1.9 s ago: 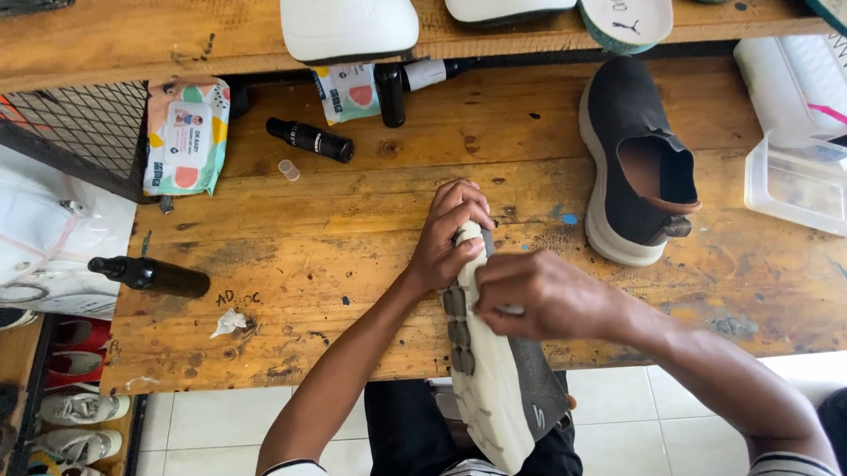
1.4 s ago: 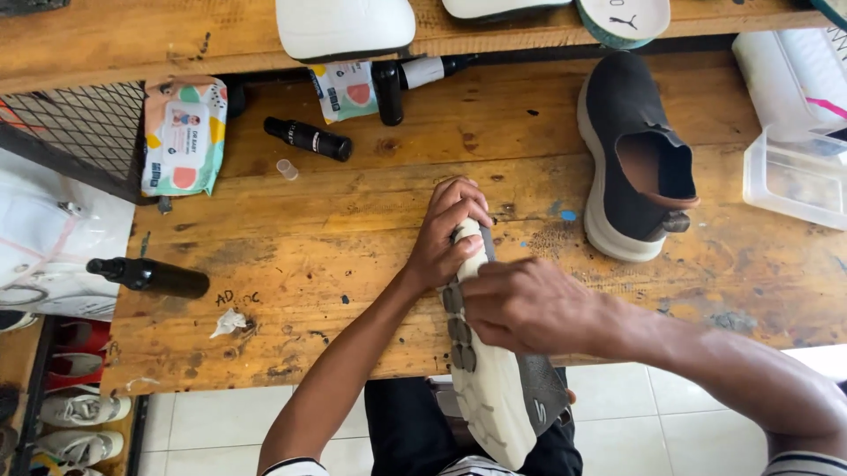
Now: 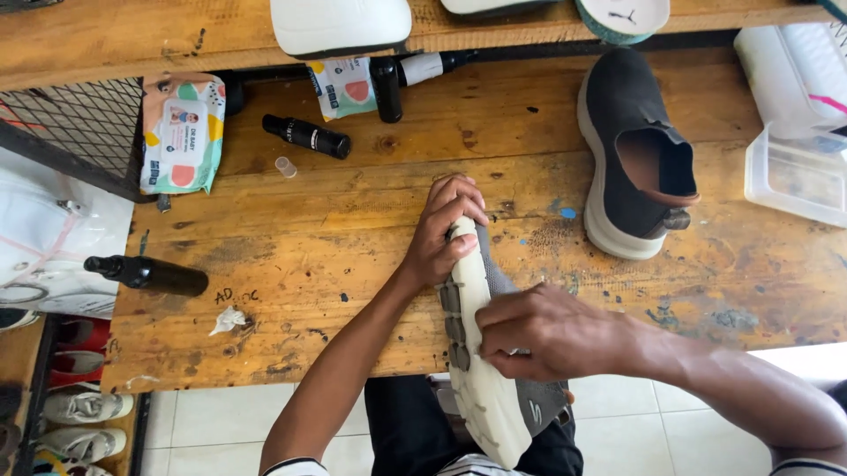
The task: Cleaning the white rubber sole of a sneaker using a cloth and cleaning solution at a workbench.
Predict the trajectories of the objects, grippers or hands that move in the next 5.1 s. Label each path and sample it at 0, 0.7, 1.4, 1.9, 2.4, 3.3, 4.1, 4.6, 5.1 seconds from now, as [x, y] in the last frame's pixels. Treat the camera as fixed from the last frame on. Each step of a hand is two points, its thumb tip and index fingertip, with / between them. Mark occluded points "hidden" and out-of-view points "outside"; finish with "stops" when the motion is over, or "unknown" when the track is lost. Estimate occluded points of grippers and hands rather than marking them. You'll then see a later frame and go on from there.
small white cleaning cloth: [516, 353] [511, 316] [519, 326] [515, 300] [511, 275] [515, 316] [515, 315] [513, 312] [514, 352]
right hand: [491, 362]/[500, 356] [483, 323]/[481, 317] [496, 332]/[496, 330] [484, 303]/[490, 302] [488, 280]/[487, 273] [491, 321]/[487, 317] [490, 320]/[488, 314] [479, 313]/[478, 307] [486, 361]/[485, 354]

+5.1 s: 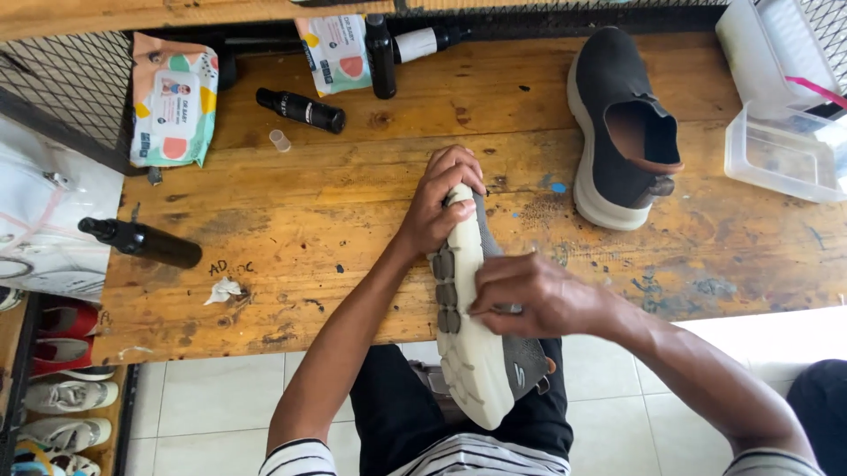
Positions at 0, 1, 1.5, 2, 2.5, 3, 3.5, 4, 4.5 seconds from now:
small white cleaning cloth: [508, 309] [507, 317] [507, 320] [509, 328] [510, 337] [512, 345] [504, 340] [502, 324] [515, 298]
right hand: [480, 318]/[480, 312] [474, 318]/[481, 324] [476, 316]/[481, 319] [483, 318]/[486, 318] [490, 331]/[494, 330] [478, 343]/[483, 349] [471, 346]/[483, 350] [475, 316]/[486, 327] [485, 294]/[484, 291]

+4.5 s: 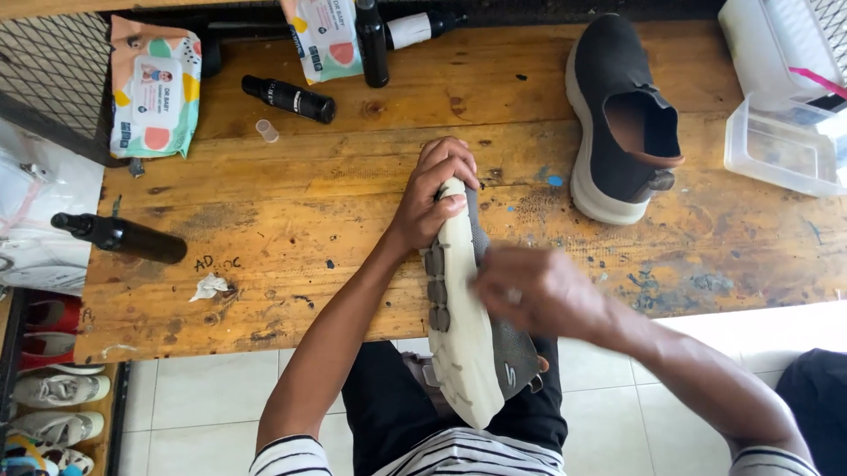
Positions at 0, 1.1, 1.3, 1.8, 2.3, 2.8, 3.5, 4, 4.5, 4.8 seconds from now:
small white cleaning cloth: [511, 295] [514, 207] [511, 207] [467, 213] [475, 225] [474, 228] hidden hidden hidden hidden
left hand: [461, 204]/[468, 188] [456, 194]/[473, 174] [458, 194]/[476, 165] [454, 180]/[475, 161] [451, 185]/[465, 173] stops
right hand: [480, 290]/[479, 287] [527, 186]/[516, 188] [523, 187]/[514, 189] [474, 225]/[474, 212] [455, 233]/[455, 231] [451, 242]/[452, 235] [469, 286]/[472, 282] [474, 289]/[477, 284] [473, 294]/[482, 291] [481, 287]/[485, 299]

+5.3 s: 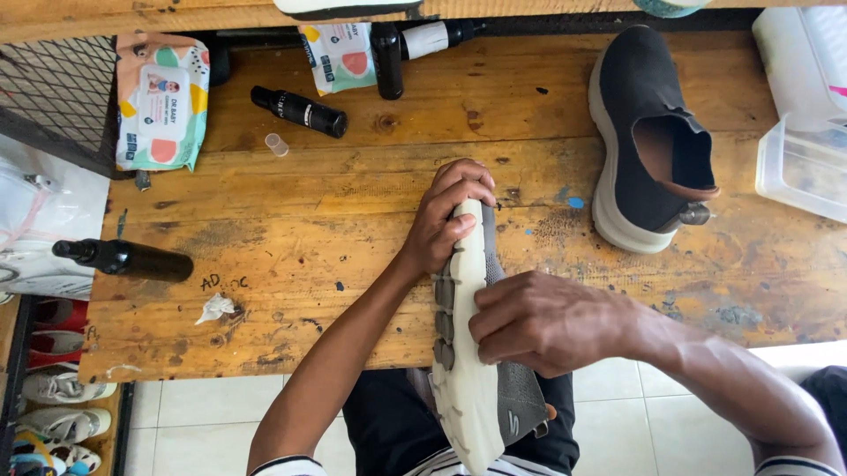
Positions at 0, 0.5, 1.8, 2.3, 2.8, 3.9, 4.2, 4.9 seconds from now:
grey knit sneaker with white sole: [478, 346] [477, 346] [477, 344] [477, 343] [476, 339] [486, 339] [481, 340] [480, 325]
small white cleaning cloth: hidden hidden hidden hidden hidden [524, 230] [521, 202] [506, 221]
left hand: [470, 222]/[485, 204] [471, 221]/[484, 203] [469, 222]/[484, 206] [468, 223]/[483, 205] [469, 225]/[484, 207] [468, 222]/[482, 202] [466, 224]/[490, 194] [220, 331]/[187, 309]
right hand: [509, 311]/[501, 342] [476, 334]/[486, 346] [494, 347]/[483, 356] [482, 373]/[478, 374] [474, 394]/[470, 388] [518, 217]/[513, 214] [527, 192]/[516, 186] [506, 210]/[498, 204]

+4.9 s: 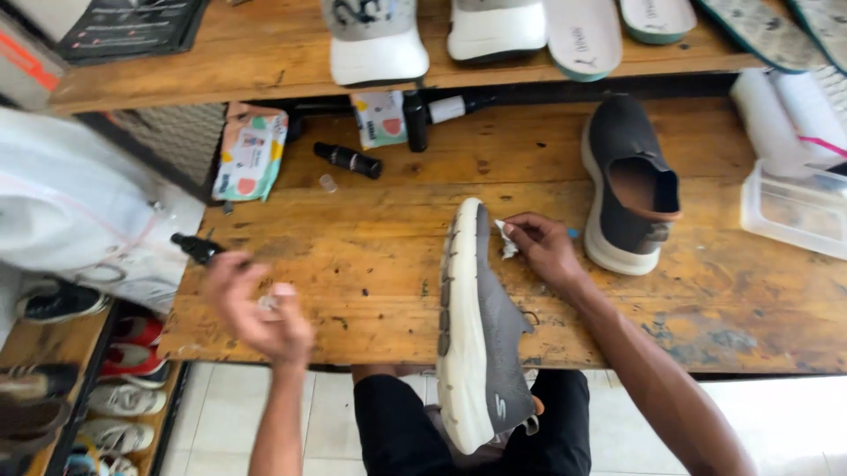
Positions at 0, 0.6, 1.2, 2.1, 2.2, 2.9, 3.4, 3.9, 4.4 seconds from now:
small white cleaning cloth: [507, 239] [507, 240] [518, 213] [516, 165] [512, 163] [505, 161] [501, 168] [491, 167] [487, 166]
tall black spray bottle: [201, 250] [213, 253] [325, 223] [477, 154] [474, 151] [491, 155] [487, 165] [481, 162] [480, 168]
left hand: [278, 282]/[258, 267] [247, 245]/[193, 240] [347, 229]/[334, 200] [467, 126]/[500, 167] [459, 126]/[498, 166] [490, 126]/[507, 170] [471, 134]/[498, 174] [465, 129]/[500, 164] [465, 130]/[498, 167]
right hand: [506, 229]/[501, 226] [507, 229]/[503, 226] [524, 197]/[517, 193] [533, 139]/[526, 131] [528, 139]/[524, 131] [515, 143]/[521, 129] [511, 144]/[513, 136] [502, 145]/[507, 140] [497, 147]/[503, 139]

